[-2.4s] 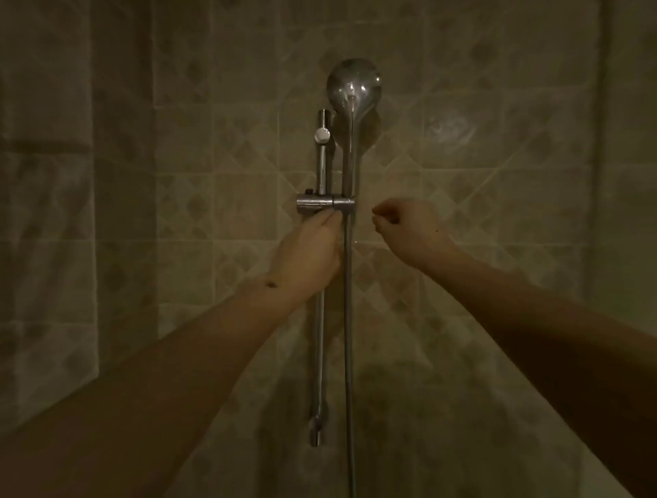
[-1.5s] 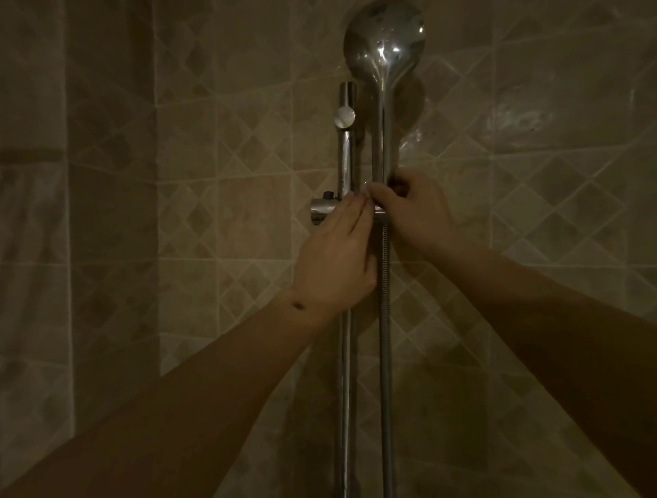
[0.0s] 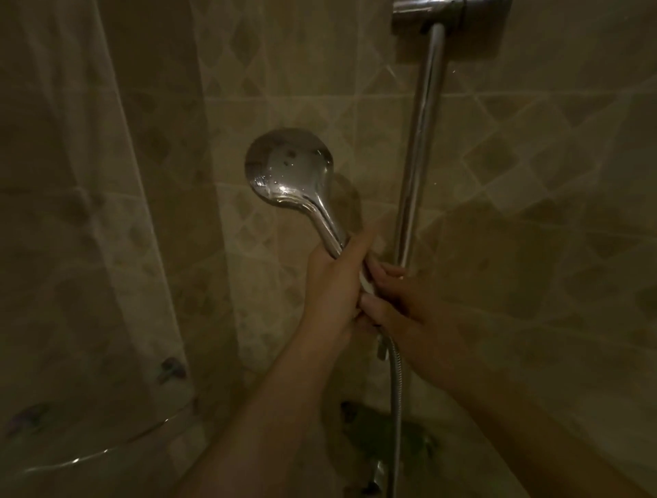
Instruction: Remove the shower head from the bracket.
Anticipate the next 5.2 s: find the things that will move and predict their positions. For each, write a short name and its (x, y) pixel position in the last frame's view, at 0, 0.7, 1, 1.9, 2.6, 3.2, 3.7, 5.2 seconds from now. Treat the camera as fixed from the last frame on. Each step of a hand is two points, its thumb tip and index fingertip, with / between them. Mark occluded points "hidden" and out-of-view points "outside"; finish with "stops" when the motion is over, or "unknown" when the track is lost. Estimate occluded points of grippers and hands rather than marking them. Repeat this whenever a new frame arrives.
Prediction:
chrome handheld shower head: (311, 203) (289, 232) (309, 237) (304, 370) (294, 436) (307, 437) (293, 454) (309, 424)
flexible metal shower hose: (396, 411) (361, 443) (360, 461) outside outside outside outside outside
left hand: (373, 228)/(377, 271) (340, 241)/(327, 270) (364, 258)/(347, 286) (348, 376)/(333, 399) (342, 427)/(332, 459) (347, 439)/(333, 466) (327, 433)/(341, 449) (346, 411)/(347, 435)
right hand: (361, 295)/(347, 287) (333, 338)/(324, 363) (316, 360)/(348, 364) (331, 473)/outside outside outside outside outside

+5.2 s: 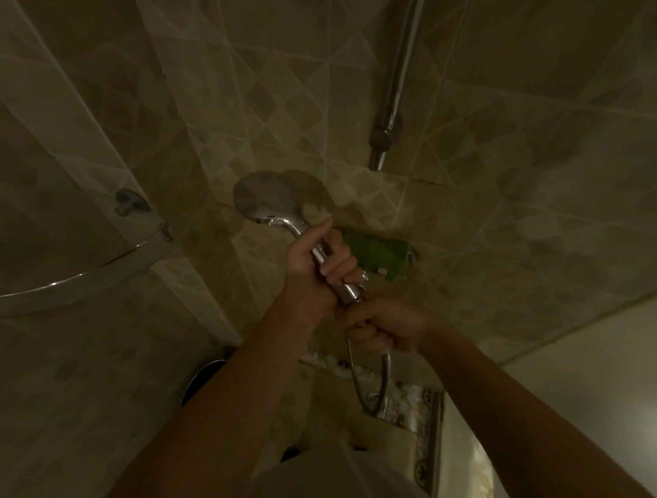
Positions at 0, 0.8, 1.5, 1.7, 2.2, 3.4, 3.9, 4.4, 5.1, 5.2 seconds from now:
chrome handheld shower head: (294, 222) (296, 215) (313, 214) (289, 240) (311, 185) (264, 197) (292, 224) (296, 202) outside outside
flexible metal shower hose: (381, 406) (363, 412) (371, 415) (366, 414) (378, 393) (395, 401) (404, 428) (399, 392) (508, 168) (531, 124)
left hand: (335, 223)/(337, 243) (331, 212)/(332, 240) (352, 220)/(348, 242) (338, 238)/(331, 251) (359, 208)/(337, 233) (317, 216)/(309, 236) (339, 250)/(331, 267) (346, 225)/(338, 241) outside outside
right hand: (334, 326)/(364, 320) (337, 301)/(339, 296) (345, 319)/(372, 319) (361, 297)/(360, 291) (345, 307)/(372, 292) (392, 295)/(390, 299) (403, 332)/(410, 336) (408, 282)/(413, 291) outside outside

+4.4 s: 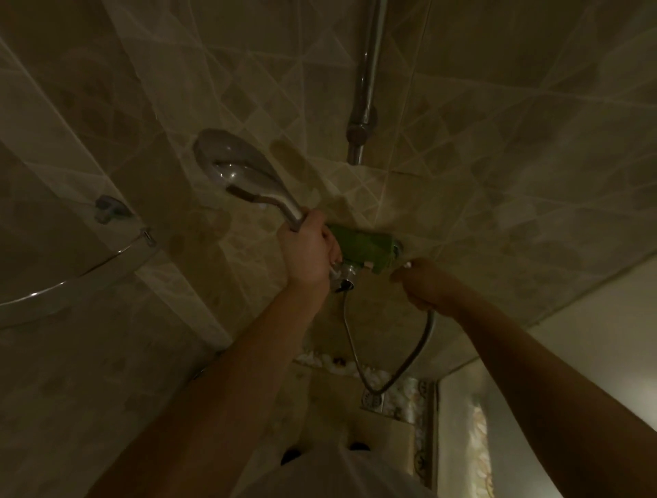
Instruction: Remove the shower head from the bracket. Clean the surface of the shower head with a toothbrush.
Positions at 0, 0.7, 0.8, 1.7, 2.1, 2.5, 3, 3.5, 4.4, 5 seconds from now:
chrome handheld shower head: (277, 198) outside outside hidden hidden hidden hidden hidden outside hidden
flexible metal shower hose: (392, 382) (478, 154) (496, 111) outside outside outside outside outside hidden hidden
left hand: (328, 219)/(321, 235) outside outside unknown
right hand: (393, 273)/(398, 281) outside outside unknown

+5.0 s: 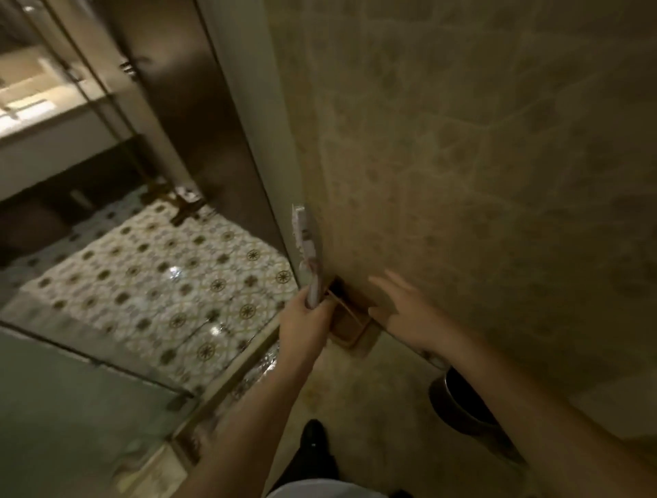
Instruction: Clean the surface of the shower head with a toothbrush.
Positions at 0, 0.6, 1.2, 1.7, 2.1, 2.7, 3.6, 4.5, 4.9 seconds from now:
chrome handheld shower head: (311, 262) (157, 234) (100, 226) (64, 179) (28, 163) outside outside outside outside
left hand: (334, 299)/(334, 304) (178, 251)/(166, 258) (122, 231)/(115, 233) (84, 184)/(78, 187) (47, 165)/(42, 171) (1, 131)/outside outside outside outside
right hand: (369, 305)/(372, 270) (238, 262)/(239, 220) (164, 240)/(158, 216) (103, 181)/(102, 161) (64, 159)/(67, 142) (17, 129)/(23, 117) outside outside outside

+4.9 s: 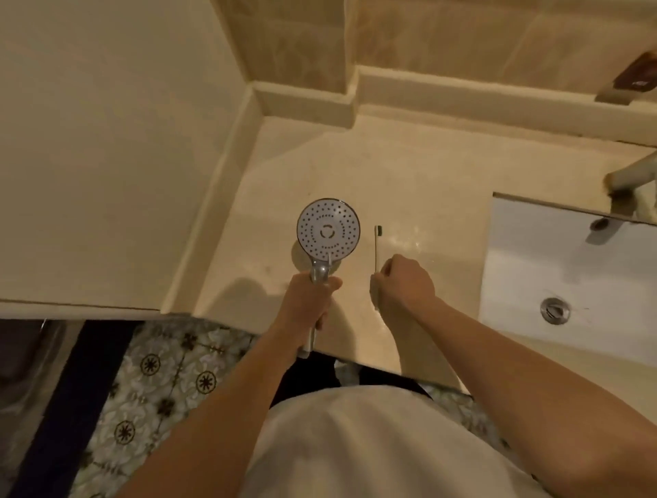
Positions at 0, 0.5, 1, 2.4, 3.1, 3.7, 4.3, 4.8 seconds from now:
chrome handheld shower head: (322, 261) (339, 243) (355, 258) (360, 251) (362, 250) (360, 260) stops
white toothbrush with dark bristles: (376, 261) (393, 240) (387, 232) (368, 259) (380, 253) (393, 242) (406, 230) (404, 230)
left hand: (337, 284)/(331, 294) (344, 266)/(336, 269) (352, 281)/(353, 281) (356, 277)/(353, 279) (361, 277)/(357, 279) (360, 285)/(359, 284) stops
right hand: (380, 279)/(387, 280) (394, 255)/(395, 262) (399, 248)/(393, 232) (388, 275)/(370, 249) (403, 277)/(389, 249) (412, 262)/(400, 239) (422, 257)/(415, 231) (418, 261)/(411, 232)

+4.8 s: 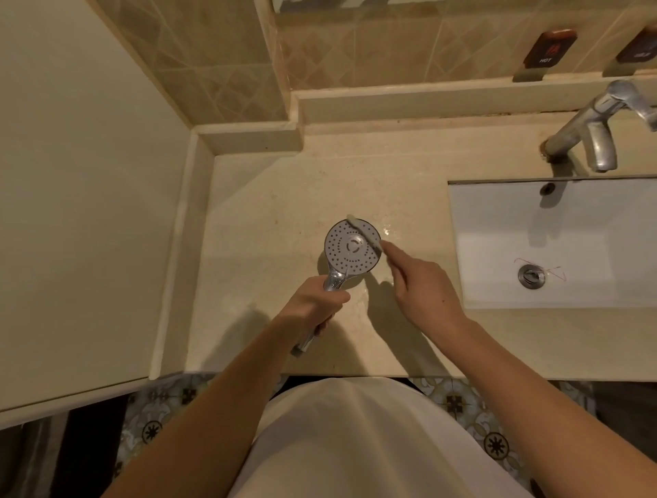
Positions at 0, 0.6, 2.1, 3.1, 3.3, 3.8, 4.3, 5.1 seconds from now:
chrome handheld shower head: (339, 274) (346, 272) (345, 275) (339, 275) (340, 270) (339, 267) (337, 264) (326, 254)
white toothbrush with dark bristles: (374, 237) (385, 233) (370, 260) (370, 264) (373, 259) (372, 255) (375, 245) (380, 236)
left hand: (343, 297)/(340, 299) (351, 294)/(346, 296) (351, 298)/(347, 301) (349, 299)/(345, 299) (354, 293)/(345, 296) (341, 290)/(338, 289) (352, 285)/(337, 290) (344, 276)/(327, 280)
right hand: (393, 264)/(380, 238) (406, 261)/(392, 232) (396, 280)/(378, 253) (399, 282)/(377, 257) (399, 281)/(380, 256) (404, 270)/(382, 248) (400, 267)/(384, 244) (401, 260)/(387, 233)

